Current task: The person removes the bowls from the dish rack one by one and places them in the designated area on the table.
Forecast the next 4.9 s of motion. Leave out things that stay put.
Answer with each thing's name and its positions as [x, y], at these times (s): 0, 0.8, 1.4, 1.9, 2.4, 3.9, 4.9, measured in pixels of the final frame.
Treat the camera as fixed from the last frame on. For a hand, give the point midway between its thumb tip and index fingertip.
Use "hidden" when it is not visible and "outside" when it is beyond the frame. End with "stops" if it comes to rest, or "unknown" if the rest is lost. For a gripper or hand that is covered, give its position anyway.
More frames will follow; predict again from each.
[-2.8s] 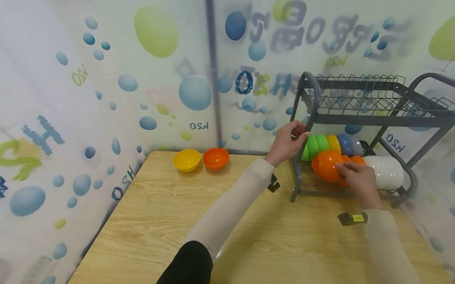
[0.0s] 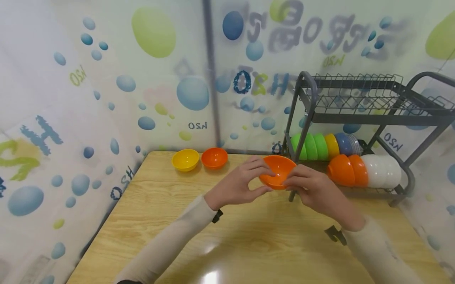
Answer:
orange plastic bowl: [277, 172] [263, 173] [243, 151] [225, 144] [216, 145] [216, 156] [214, 156]
left hand: [270, 185] [256, 190] [240, 167] [224, 155] [216, 153] [216, 164] [245, 147]
right hand: [283, 189] [267, 189] [285, 154] [304, 132] [300, 128] stops

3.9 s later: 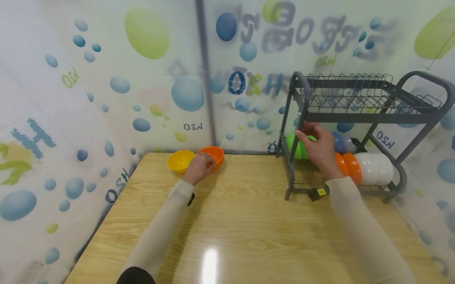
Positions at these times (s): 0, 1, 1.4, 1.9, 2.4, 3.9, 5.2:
orange plastic bowl: [341, 165] [341, 165] [341, 165] [341, 165] [341, 165] [331, 168] [320, 152]
left hand: [212, 165] [240, 147] [262, 140] [291, 127] [299, 124] stops
right hand: [295, 128] [295, 128] [295, 129] [311, 136] [336, 153] [342, 164] [329, 156]

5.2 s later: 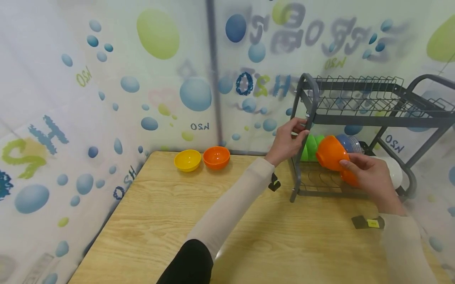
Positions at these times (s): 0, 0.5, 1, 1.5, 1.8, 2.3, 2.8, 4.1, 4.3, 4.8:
orange plastic bowl: [332, 153] [326, 152] [315, 154] [294, 163] [285, 167] [272, 171] [264, 166] [229, 142] [224, 143] [217, 148]
left hand: [305, 127] [302, 130] [283, 142] [279, 164] [278, 180] [267, 191] [257, 182] [225, 150] [221, 150] [215, 155]
right hand: [337, 158] [331, 161] [320, 168] [298, 178] [286, 184] [277, 190] [268, 183] [303, 130] stops

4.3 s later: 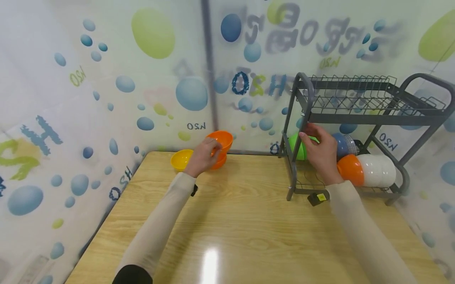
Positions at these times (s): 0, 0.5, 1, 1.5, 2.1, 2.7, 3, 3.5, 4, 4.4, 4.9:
orange plastic bowl: [220, 142] [214, 147] [213, 152] stops
left hand: [217, 150] [212, 155] [211, 161] [212, 162] [219, 158] [248, 150] [265, 148] [291, 134] [303, 126] stops
right hand: [299, 128] [300, 129] [300, 129] [300, 129] [300, 130] [300, 129] [300, 129] [306, 136] [341, 147] [357, 156] [357, 168]

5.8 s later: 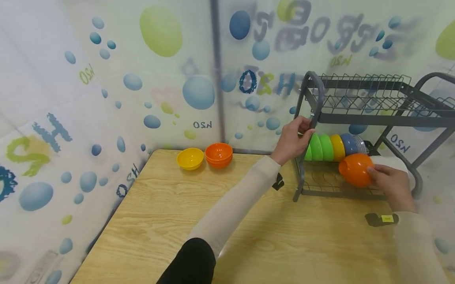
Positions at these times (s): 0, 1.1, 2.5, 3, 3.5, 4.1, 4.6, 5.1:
orange plastic bowl: hidden [339, 157] [311, 164] [294, 164] [285, 167] [269, 152] [244, 138] [229, 138]
left hand: [310, 128] [310, 128] [293, 152] [281, 172] [273, 180] [260, 166] [238, 149] [223, 147]

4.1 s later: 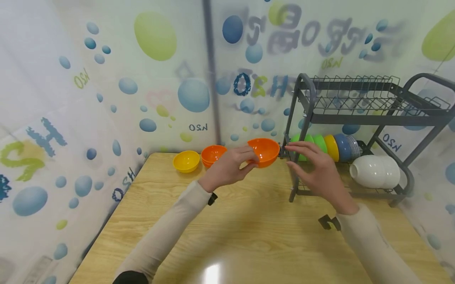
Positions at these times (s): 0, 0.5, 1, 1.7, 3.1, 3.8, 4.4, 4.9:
orange plastic bowl: [262, 152] [238, 139] [223, 139] [215, 149] [216, 152] stops
left hand: [255, 167] [233, 151] [219, 149] [212, 158] [223, 154] [261, 146] [292, 133] [304, 126]
right hand: [284, 157] [301, 138] [300, 129] [301, 130] [300, 131] [301, 131] [303, 134] [339, 141]

